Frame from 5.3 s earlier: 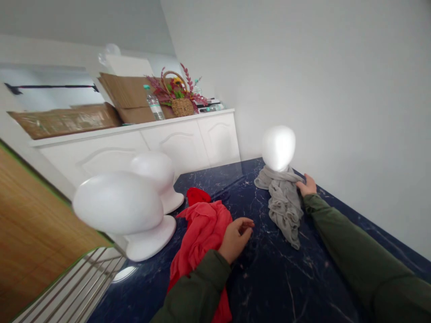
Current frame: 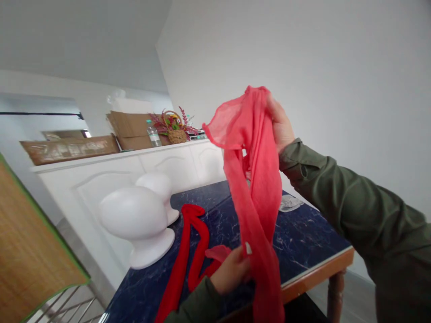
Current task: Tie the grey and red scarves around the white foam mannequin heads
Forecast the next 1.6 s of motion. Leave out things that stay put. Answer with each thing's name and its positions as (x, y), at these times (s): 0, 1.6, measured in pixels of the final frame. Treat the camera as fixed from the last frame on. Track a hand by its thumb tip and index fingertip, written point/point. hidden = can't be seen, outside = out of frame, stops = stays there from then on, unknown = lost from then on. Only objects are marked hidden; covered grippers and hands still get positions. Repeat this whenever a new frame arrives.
white foam mannequin head: (137, 223) (216, 182)
left hand: (257, 260)/(262, 255) (221, 216)/(214, 208)

